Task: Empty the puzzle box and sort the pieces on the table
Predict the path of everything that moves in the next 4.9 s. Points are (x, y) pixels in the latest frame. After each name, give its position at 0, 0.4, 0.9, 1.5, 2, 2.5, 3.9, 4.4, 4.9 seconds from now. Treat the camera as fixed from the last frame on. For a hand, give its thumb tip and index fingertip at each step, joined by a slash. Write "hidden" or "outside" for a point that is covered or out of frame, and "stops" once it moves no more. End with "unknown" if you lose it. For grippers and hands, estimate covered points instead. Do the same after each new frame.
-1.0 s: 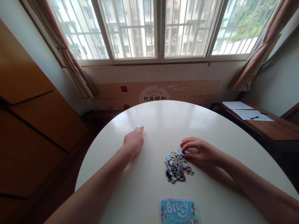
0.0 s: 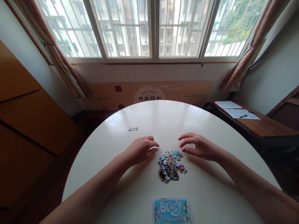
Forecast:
white and dark patterned puzzle piece: hidden hidden hidden hidden hidden hidden (163, 159) (151, 142) (140, 141)
left hand: (156, 149)/(159, 149) (156, 150)/(159, 151) (156, 150)/(159, 151) (157, 150)/(161, 149) (160, 161)/(165, 157) (160, 160)/(162, 158) (163, 164)/(167, 162) (151, 144)/(151, 144) (138, 138)/(142, 138)
right hand: (183, 151)/(181, 150) (181, 156)/(180, 155) (188, 158)/(190, 158) (178, 153)/(177, 151) (186, 156)/(187, 157) (180, 157)/(178, 156) (177, 153)/(173, 154) stops

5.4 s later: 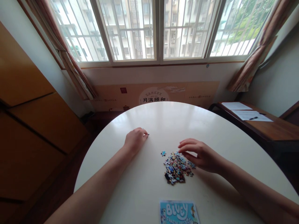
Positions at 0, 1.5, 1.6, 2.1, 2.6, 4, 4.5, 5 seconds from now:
left hand: (146, 135)/(147, 136) (150, 138)/(145, 131) (150, 137)/(145, 132) (150, 137)/(145, 132) (150, 137)/(145, 132) (150, 137)/(146, 130) (160, 152)/(163, 151) (162, 155)/(165, 156)
right hand: (184, 154)/(178, 155) (183, 155)/(178, 156) (183, 155)/(178, 156) (183, 154)/(178, 156) (183, 154)/(178, 155) (184, 151)/(179, 152) (181, 155)/(173, 152) (182, 152)/(180, 152)

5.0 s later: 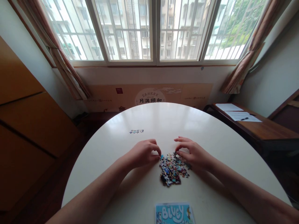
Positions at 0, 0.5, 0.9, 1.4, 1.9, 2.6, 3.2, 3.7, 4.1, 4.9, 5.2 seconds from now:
bright blue puzzle piece: (162, 157) (162, 156) (161, 149) (162, 150) (165, 155) stops
pale blue patterned puzzle piece: (176, 153) (180, 149) stops
light blue puzzle piece: hidden hidden hidden hidden (175, 152) (171, 148) (171, 147) (159, 143) (151, 140) stops
left hand: (158, 157)/(161, 158) (158, 157)/(160, 157) (158, 151)/(157, 151) (158, 151)/(163, 150) (162, 156)/(168, 156) (162, 150)/(166, 150) (167, 153)/(173, 149) (155, 146)/(156, 150) (149, 140)/(152, 140) (137, 139)/(140, 133) (137, 140)/(140, 133)
right hand: (178, 153)/(176, 154) (181, 148)/(182, 150) (184, 147)/(182, 147) (184, 159)/(180, 156) (184, 157)/(181, 156) (175, 149)/(175, 150) (181, 140)/(176, 137) (184, 140)/(180, 140) (184, 141)/(180, 141) (184, 143)/(179, 144) (183, 143)/(179, 144)

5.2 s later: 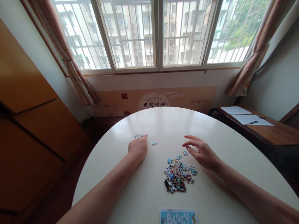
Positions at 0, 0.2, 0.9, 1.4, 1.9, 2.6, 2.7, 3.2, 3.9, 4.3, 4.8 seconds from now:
light blue puzzle piece: (154, 144) (154, 144) (154, 144) (155, 144) (150, 136) stops
left hand: (141, 143)/(145, 137) (141, 143)/(145, 137) (141, 143)/(145, 137) (155, 151)/(154, 145) (152, 141)/(149, 136) (148, 143)/(144, 136) stops
right hand: (187, 147)/(183, 148) (187, 148)/(183, 149) (187, 148)/(183, 149) (187, 149)/(183, 150) (187, 149)/(182, 150) (175, 148)/(168, 147) (168, 143)/(162, 143) (151, 136)/(150, 136) stops

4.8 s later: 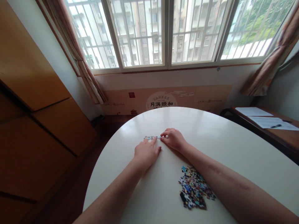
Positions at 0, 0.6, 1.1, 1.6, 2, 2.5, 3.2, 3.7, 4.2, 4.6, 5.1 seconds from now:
bright blue puzzle piece: (184, 168) (184, 168) (184, 168) (184, 168) (184, 168) (182, 159) (184, 155) (190, 157) (195, 155) (196, 153) (196, 153)
yellowish puzzle piece: hidden hidden hidden hidden hidden hidden hidden (189, 166) (183, 161) (172, 154) (187, 157)
left hand: (160, 146)/(155, 137) (160, 146)/(155, 137) (163, 156)/(157, 161) (164, 155)/(158, 161) (179, 168)/(184, 168) (177, 161)/(182, 162) (177, 160)/(183, 156) (176, 160)/(187, 161) (174, 158)/(183, 161) (168, 156)/(172, 160) (180, 163)/(190, 160)
right hand: (162, 138)/(161, 137) (162, 138)/(161, 138) (162, 138)/(161, 138) (162, 127)/(163, 130) (177, 112)/(173, 112) (210, 161)/(199, 165) (220, 163)/(205, 162) (215, 169)/(193, 165) (209, 167)/(199, 167) (207, 161)/(197, 160) (206, 162)/(198, 163)

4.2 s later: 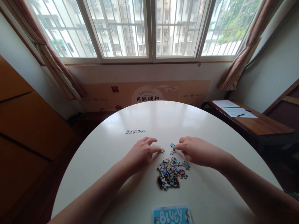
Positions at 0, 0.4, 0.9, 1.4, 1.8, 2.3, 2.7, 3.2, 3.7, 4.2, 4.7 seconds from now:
yellowish puzzle piece: (162, 151) (152, 146) (165, 147) stops
dark blue patterned puzzle piece: hidden hidden hidden hidden (174, 158) (175, 142) (175, 147) stops
left hand: (154, 150)/(162, 151) (147, 148)/(152, 152) (158, 154)/(168, 150) (157, 157)/(166, 163) (157, 158)/(165, 162) (158, 158)/(164, 160) (158, 157)/(163, 159) (158, 156)/(163, 158) (158, 156)/(164, 158) (168, 169)/(176, 165) (165, 161)/(170, 162)
right hand: (183, 154)/(176, 155) (182, 149)/(174, 150) (181, 150)/(175, 152) (179, 161)/(171, 162) (180, 159)/(175, 161) (178, 143)/(177, 146) (182, 151)/(183, 154) (194, 162)/(189, 161) (189, 162)/(188, 160) (180, 159)/(181, 157) (177, 160)/(179, 157)

